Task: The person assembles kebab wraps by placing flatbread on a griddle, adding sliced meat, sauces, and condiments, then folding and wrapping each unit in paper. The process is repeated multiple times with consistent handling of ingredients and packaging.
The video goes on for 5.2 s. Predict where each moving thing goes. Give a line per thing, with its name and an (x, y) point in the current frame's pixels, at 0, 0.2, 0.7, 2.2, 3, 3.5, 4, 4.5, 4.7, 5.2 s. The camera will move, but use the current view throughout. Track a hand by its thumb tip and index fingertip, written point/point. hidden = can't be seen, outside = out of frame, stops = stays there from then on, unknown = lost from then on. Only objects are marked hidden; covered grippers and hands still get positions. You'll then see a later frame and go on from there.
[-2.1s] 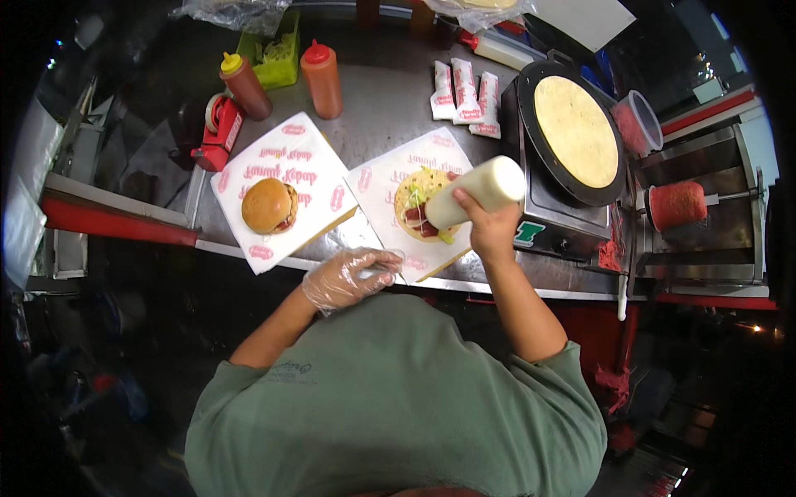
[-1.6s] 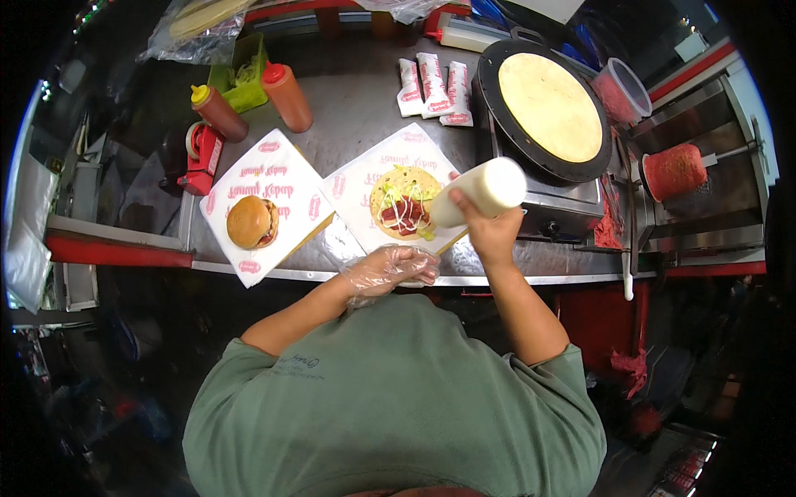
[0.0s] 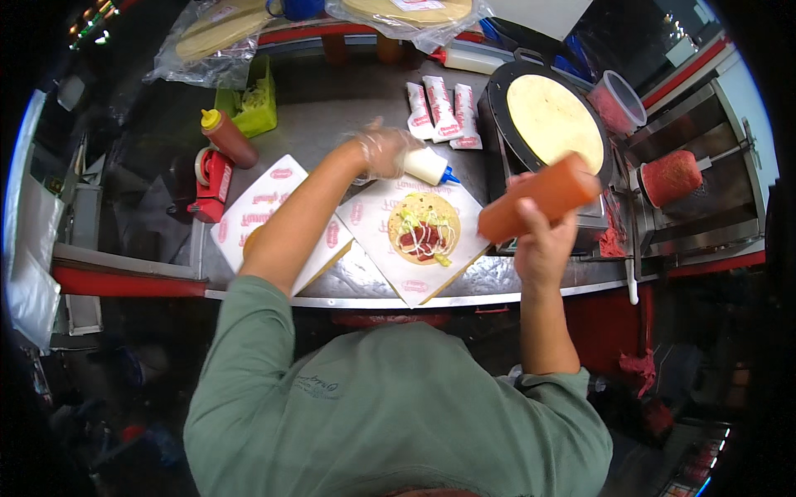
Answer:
white mayonnaise bottle with blue cap: (420, 163) (425, 161) (385, 105) stops
orange sauce bottle with red cap: (537, 200) (492, 227) (483, 223) (317, 112) stops
dark red sauce bottle with yellow cap: (229, 138) (229, 138) (229, 138) (226, 129) (526, 215) (362, 134) stops
metal tongs: hidden hidden hidden hidden hidden (606, 197) (611, 201) (619, 213) stops
left hand: (400, 160)/(419, 126) (406, 166)/(426, 142) (405, 127)/(379, 95) (253, 130)/(226, 111) (433, 272)/(449, 283) (367, 125)/(328, 99) (353, 202)/(342, 192) (387, 222)/(380, 221) (396, 230)/(393, 221) (397, 234)/(403, 224)
right hand: (532, 200)/(544, 173) (480, 227)/(497, 202) (473, 205)/(491, 188) (322, 145)/(349, 118) (487, 216)/(503, 196) (613, 210)/(620, 203) (617, 213)/(622, 203) (435, 184)/(432, 166) (424, 165)/(436, 148) (418, 161)/(429, 142)

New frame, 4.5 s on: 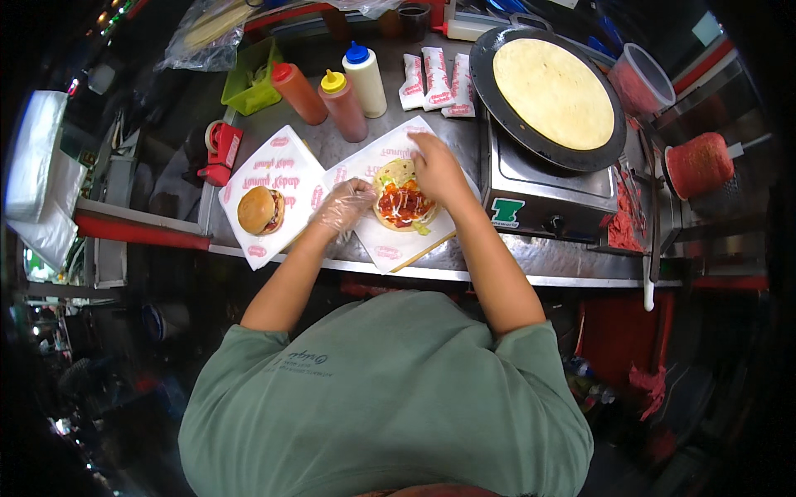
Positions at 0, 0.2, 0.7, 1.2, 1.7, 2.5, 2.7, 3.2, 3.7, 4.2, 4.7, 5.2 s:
white wrapping paper with pink print (kebab wrapper): (400, 194) (401, 198) (403, 193) (397, 205) (400, 193) (400, 205) (398, 199) (390, 196) (375, 222) (377, 208) (376, 188) (371, 186)
left hand: (373, 197)/(368, 197) (378, 204)/(376, 195) (380, 208)/(385, 198) (394, 214)/(399, 200) (396, 225)/(403, 206) (400, 212)/(393, 208) (395, 193)/(391, 192) (377, 211)/(373, 194) (348, 245)/(344, 238) (363, 221)/(361, 210) (350, 185)/(346, 179) (372, 203)/(370, 187)
right hand: (413, 156)/(411, 139) (411, 140)/(426, 122) (406, 136)/(420, 116) (410, 180)/(417, 168) (423, 146)/(441, 125) (404, 208)/(407, 201) (405, 220)/(405, 210) (410, 214)/(404, 202) (391, 247)/(384, 228) (390, 227)/(384, 210) (376, 171)/(377, 161) (373, 181)/(367, 172)

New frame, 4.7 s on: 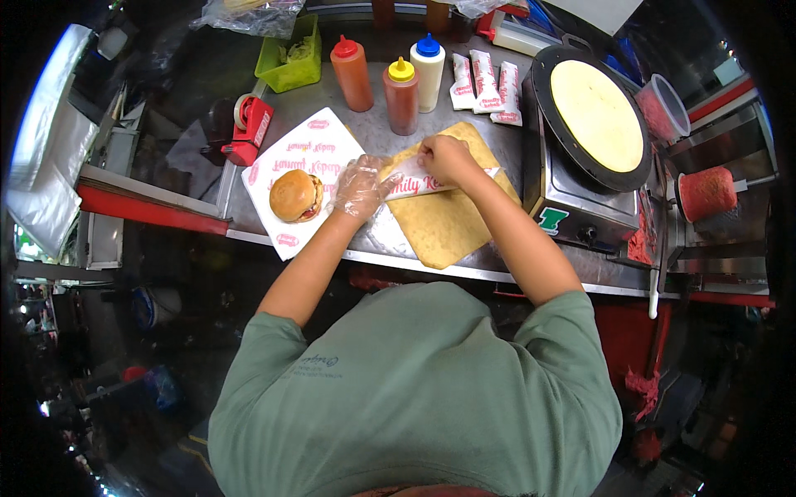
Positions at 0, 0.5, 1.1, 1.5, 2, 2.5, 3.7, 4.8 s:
white wrapping paper with pink print (kebab wrapper): (420, 181) (421, 178) (462, 190) (460, 189) (448, 189) (435, 196) (468, 180) (443, 167)
left hand: (394, 174)/(389, 167) (414, 195)/(411, 179) (421, 225)/(423, 209) (421, 223)/(427, 204) (421, 208)/(418, 190) (442, 217)/(439, 188) (443, 210)/(439, 202) (426, 192)/(416, 187)
right hand: (422, 164)/(423, 153) (425, 174)/(421, 164) (237, 147)/(237, 150) (251, 177)/(253, 175) (434, 200)/(443, 222) (422, 219)/(426, 189) (237, 139)/(241, 146) (439, 172)/(449, 141)

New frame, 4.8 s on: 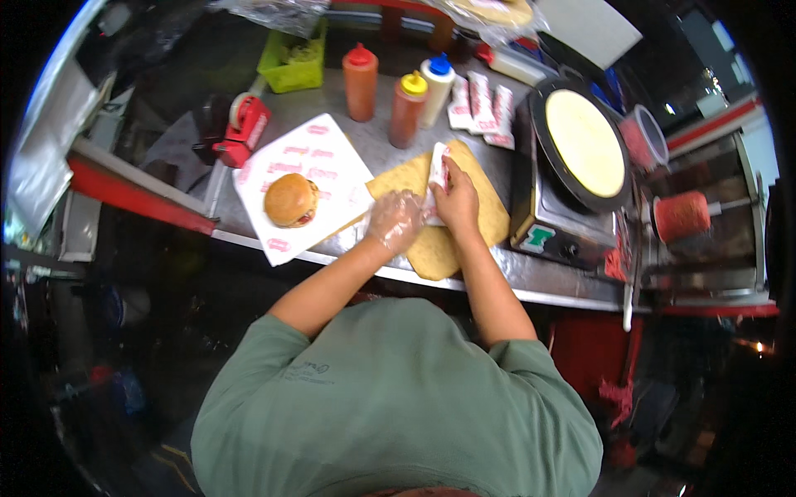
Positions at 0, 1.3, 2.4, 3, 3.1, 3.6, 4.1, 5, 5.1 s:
white wrapping paper with pink print (kebab wrapper): (437, 184) (382, 145) stops
assembled burger: (291, 200) (291, 200) (307, 188) (309, 161) (305, 167) (295, 176) (308, 168) hidden hidden
left hand: (420, 207)/(410, 201) (301, 122)/(298, 120) (319, 209)/(330, 176) (311, 190)/(324, 161) (296, 196)/(309, 173) (280, 227)/(277, 201) (298, 187)/(306, 168) (332, 191)/(314, 166) (331, 200)/(314, 171)
right hand: (432, 188)/(444, 159) (612, 240)/(623, 230) (303, 260)/(295, 247) (292, 255)/(285, 247) (302, 256)/(292, 250) (315, 249)/(315, 249) (314, 247)/(314, 243) (318, 135)/(322, 115) (318, 133)/(324, 117)

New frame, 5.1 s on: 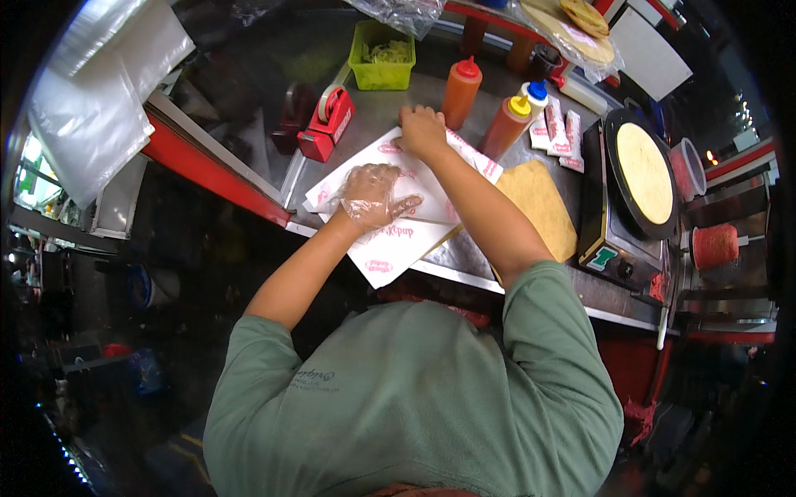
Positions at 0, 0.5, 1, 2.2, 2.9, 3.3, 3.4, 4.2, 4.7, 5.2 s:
white wrapping paper with pink print (burger wrapper): (389, 185) (392, 191) (375, 202) (383, 191) (371, 193) (383, 178) (371, 183) (372, 191) (397, 163) (412, 207)
left hand: (419, 203)/(398, 173) (413, 200)/(396, 174) (347, 202)/(333, 176) (385, 196)/(373, 174) (376, 203)/(355, 174) (395, 185)/(375, 168) (393, 190)/(371, 172) (394, 188)/(374, 169) (400, 183)/(376, 166) (394, 199)/(424, 203)
right hand: (401, 135)/(407, 119) (431, 201)/(444, 206) (383, 223)/(375, 201) (411, 169)/(415, 163) (380, 216)/(377, 190) (401, 166)/(389, 147) (353, 138)/(351, 132) (352, 159)/(354, 168) (400, 184)/(420, 196) (436, 185)/(435, 187)

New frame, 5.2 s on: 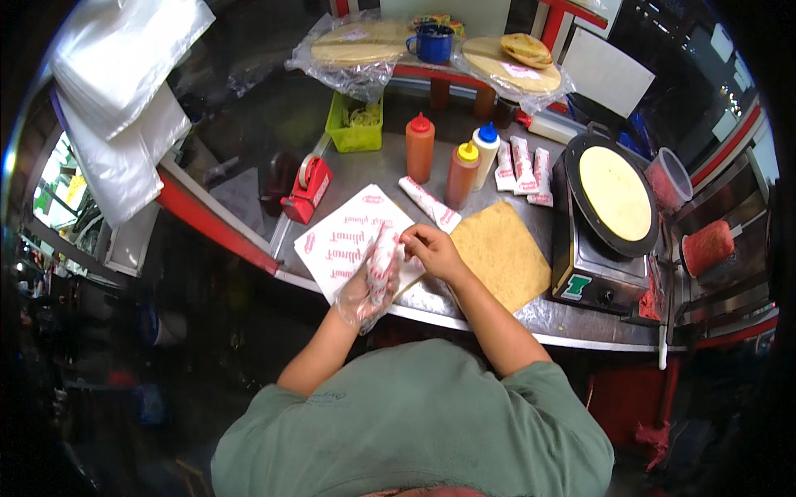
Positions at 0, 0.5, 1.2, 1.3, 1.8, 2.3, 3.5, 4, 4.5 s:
white wrapping paper with pink print (kebab wrapper): (430, 204) (392, 174) (398, 139) stops
white wrapping paper with pink print (burger wrapper): (383, 256) (319, 228) (388, 152) (404, 146) (386, 144) stops
metal tongs: hidden hidden hidden hidden (661, 273) (661, 273) (638, 137) (561, 73) (398, 240)
toasted bun half: (527, 48) (527, 48) (527, 48) (527, 48) (527, 48) (505, 38) (348, 262) (361, 263) (365, 265)
toasted bun half: (530, 57) (530, 57) (530, 57) (530, 57) (530, 57) (530, 57) (530, 57) (526, 52) (377, 223)
left hand: (365, 248)/(393, 252) (314, 221)/(324, 222) (380, 140)/(369, 146) (397, 131)/(379, 133) (403, 114)/(399, 116) (508, 35)/(478, 19) (348, 246)/(342, 239) (330, 271)/(314, 262) (368, 286)/(347, 252)
right hand: (403, 235)/(405, 237) (393, 189)/(404, 172) (409, 238)/(406, 230) (424, 267)/(419, 261) (510, 319)/(510, 307) (636, 271)/(639, 262) (650, 161)/(637, 155) (573, 68)/(566, 75) (413, 261)/(417, 252)

